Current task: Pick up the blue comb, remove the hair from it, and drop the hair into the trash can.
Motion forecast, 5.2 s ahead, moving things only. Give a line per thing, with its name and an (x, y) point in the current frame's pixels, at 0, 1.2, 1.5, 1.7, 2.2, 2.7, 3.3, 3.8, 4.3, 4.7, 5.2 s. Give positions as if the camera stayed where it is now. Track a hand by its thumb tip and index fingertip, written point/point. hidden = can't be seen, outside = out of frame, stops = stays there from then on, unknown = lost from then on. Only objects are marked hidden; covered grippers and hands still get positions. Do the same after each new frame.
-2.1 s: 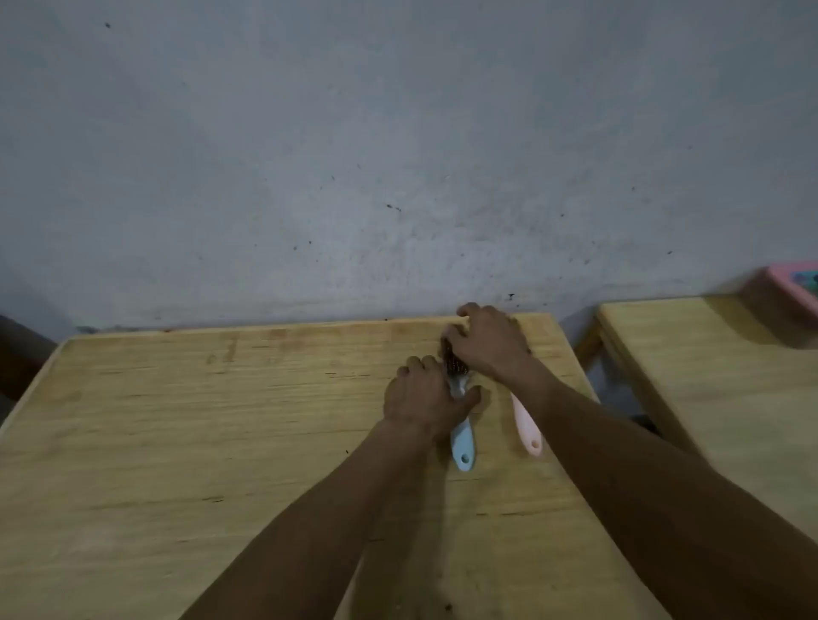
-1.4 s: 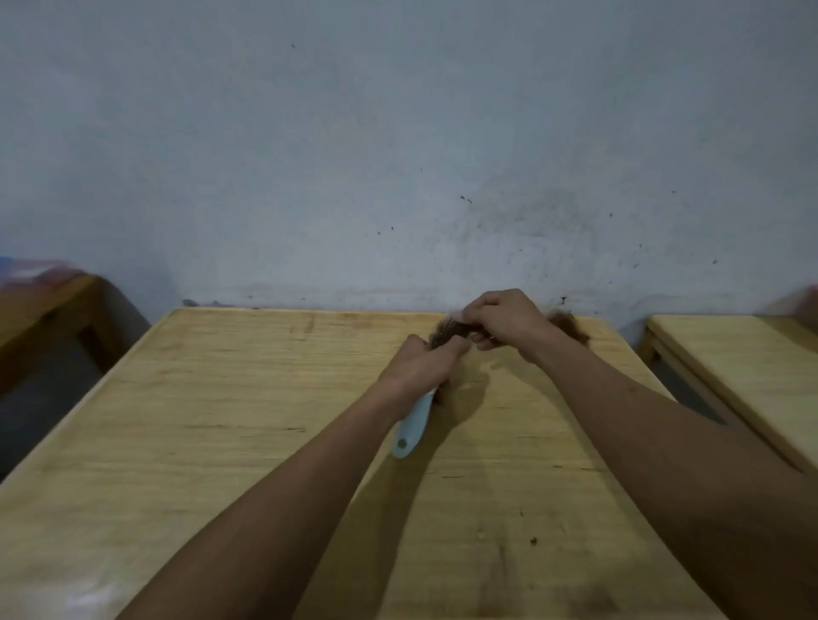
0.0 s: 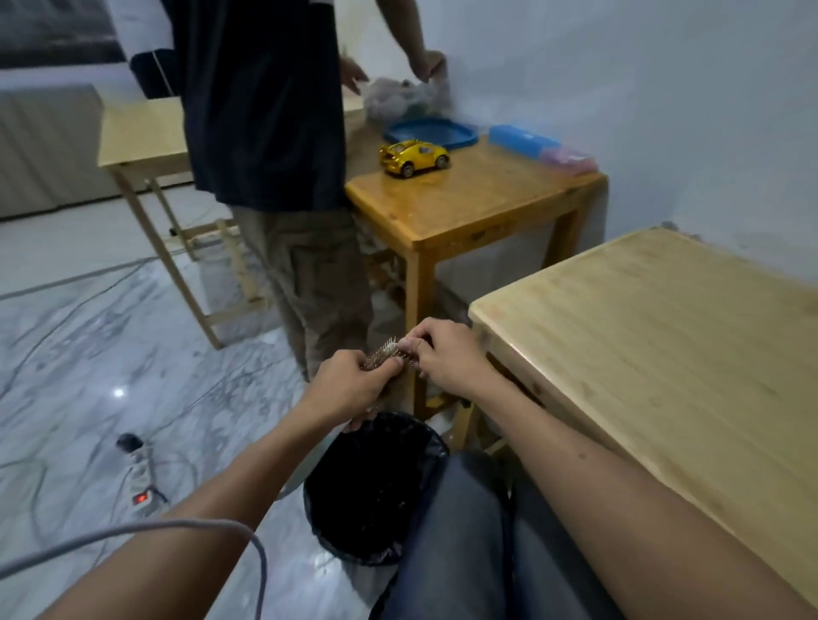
light blue comb: (358, 381) (302, 456) (268, 486) (268, 486) (277, 479) (302, 449) (280, 452) (272, 452) (312, 437) (305, 451) (277, 452)
clump of brown hair: (387, 353) (337, 417) (331, 418) (330, 425) (337, 424) (346, 431) (348, 432) (338, 416) (369, 455) (359, 443) (362, 439)
left hand: (403, 356)/(378, 386) (321, 425)/(310, 454) (285, 436)/(286, 468) (287, 431)/(275, 453) (295, 426)/(289, 449) (326, 407)/(319, 425) (293, 400)/(289, 422) (289, 406)/(285, 422) (338, 424)/(334, 412) (321, 448)/(324, 414) (288, 436)/(292, 424)
right hand: (402, 338)/(402, 346) (360, 392)/(359, 393) (395, 367)/(392, 375) (375, 390)/(372, 388) (373, 405)/(377, 424) (339, 415)/(347, 407) (363, 422)/(364, 407) (373, 400)/(382, 419) (368, 397)/(369, 412) (363, 400)/(368, 389) (383, 405)/(385, 416)

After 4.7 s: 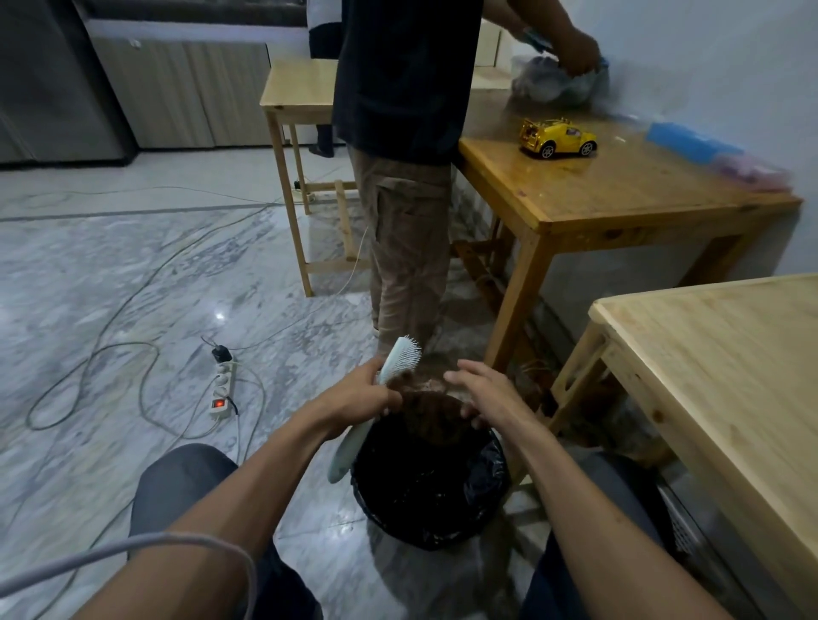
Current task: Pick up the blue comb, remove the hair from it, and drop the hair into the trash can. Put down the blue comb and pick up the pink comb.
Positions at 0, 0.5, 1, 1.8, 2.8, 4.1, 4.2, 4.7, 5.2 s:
light blue comb: (376, 401) (350, 394) (397, 379) (408, 372) (393, 375) outside outside outside outside
clump of brown hair: (432, 412) (436, 409) (412, 421) (403, 442) hidden hidden hidden hidden hidden
left hand: (392, 404)/(402, 373) (364, 382)/(370, 373) (406, 396)/(416, 377) (407, 379)/(410, 376) (393, 373)/(397, 369) outside outside outside unknown
right hand: (445, 371)/(450, 363) (463, 383)/(462, 395) (431, 382)/(434, 391) (420, 363)/(415, 368) (428, 344)/(429, 355) outside outside outside unknown

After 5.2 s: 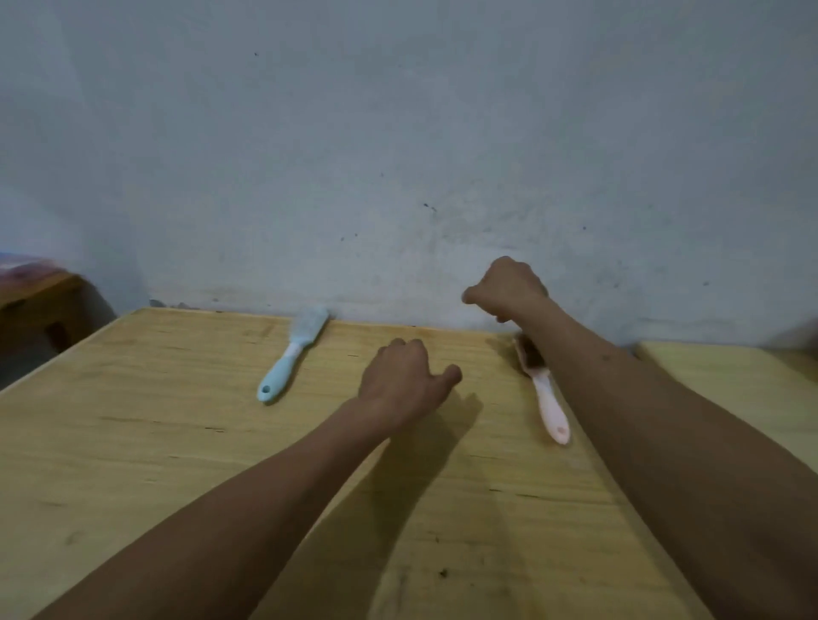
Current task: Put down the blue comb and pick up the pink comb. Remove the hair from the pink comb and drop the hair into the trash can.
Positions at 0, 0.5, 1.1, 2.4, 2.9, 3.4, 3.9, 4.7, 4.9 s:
pink comb: (543, 386) (545, 387) (337, 403) hidden hidden hidden outside hidden outside
clump of brown hair: (530, 352) (546, 362) (369, 349) hidden hidden hidden hidden hidden hidden
left hand: (459, 365)/(421, 365) (571, 410)/(552, 409) (367, 377)/(364, 395) unknown
right hand: (467, 297)/(485, 301) (531, 355)/(539, 361) (371, 325)/(382, 333) outside outside outside outside outside outside

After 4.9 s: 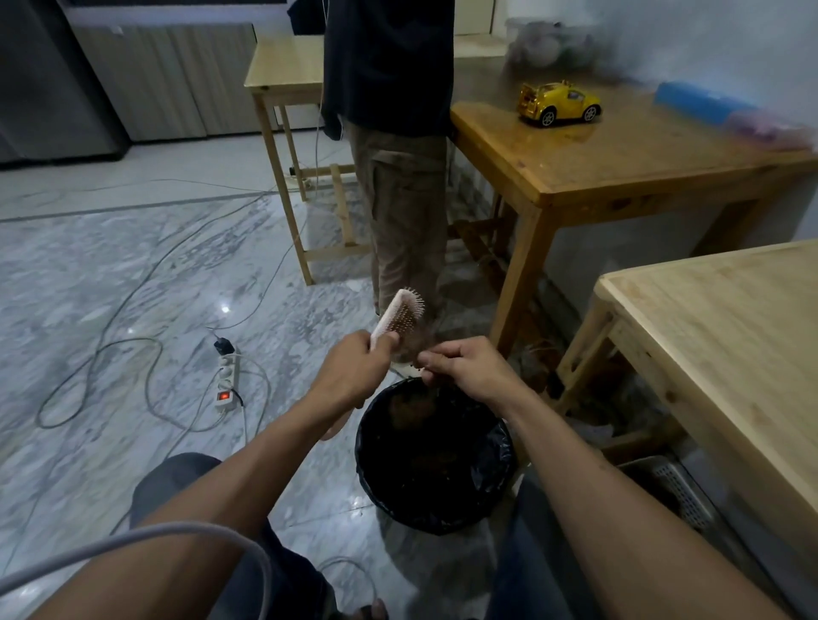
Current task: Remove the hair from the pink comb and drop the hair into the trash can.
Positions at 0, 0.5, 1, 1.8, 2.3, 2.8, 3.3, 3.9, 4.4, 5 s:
pink comb: (374, 353) (351, 356) (388, 355) (379, 350) (393, 350) (378, 343) (401, 346) (409, 351) (407, 348) (402, 349)
left hand: (393, 331)/(385, 358) (364, 328)/(362, 356) (390, 348)/(399, 359) (379, 338)/(387, 350) (393, 336)/(398, 351) (376, 323)/(388, 339) (398, 333)/(404, 348) (410, 338)/(417, 353) (407, 338)/(414, 351) (403, 338)/(405, 350)
right hand: (419, 355)/(415, 359) (448, 395)/(440, 394) (432, 365)/(430, 378) (431, 357)/(429, 367) (439, 356)/(443, 346) (446, 385)/(446, 384) (437, 359)/(435, 366) (446, 351)/(441, 360) (460, 369)/(455, 352) (457, 387)/(455, 364)

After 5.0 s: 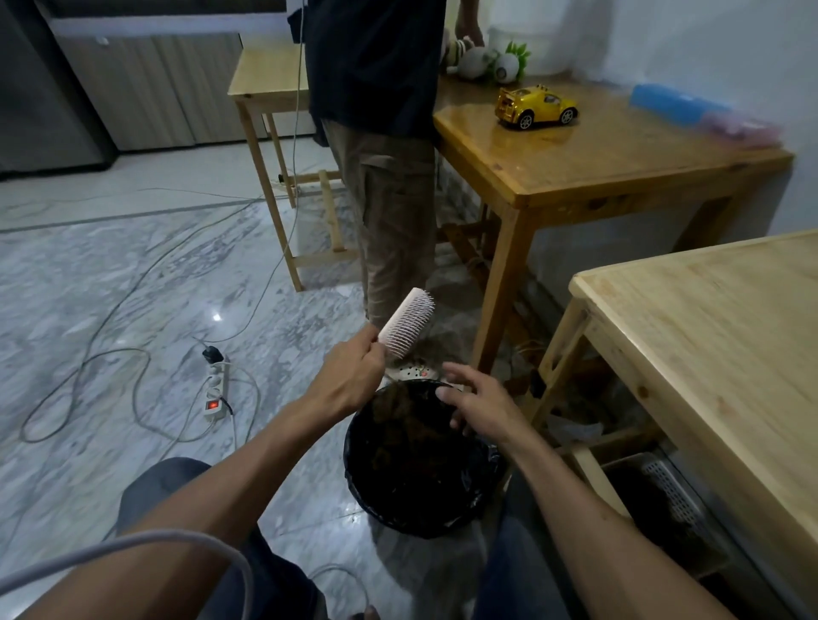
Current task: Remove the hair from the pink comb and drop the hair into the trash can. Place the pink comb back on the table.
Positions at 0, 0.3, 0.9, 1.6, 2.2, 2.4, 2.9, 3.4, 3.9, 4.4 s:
pink comb: (382, 352) (393, 353) (371, 352) (383, 349) (348, 350) (355, 356) (373, 366) (404, 342) (511, 301) outside
left hand: (383, 341)/(386, 353) (397, 340)/(404, 339) (368, 344)/(376, 332) (377, 357)/(390, 342) (341, 354)/(351, 341) (346, 361)/(357, 344) (380, 367)/(379, 347) (410, 354)/(410, 334) (522, 313)/(519, 305) outside
right hand: (439, 388)/(439, 365) (421, 365)/(415, 365) (444, 408)/(426, 388) (403, 344)/(404, 359) (432, 384)/(419, 383) (437, 394)/(428, 382) (418, 336)/(418, 350) (436, 301)/(434, 295) (561, 257)/(556, 253) outside

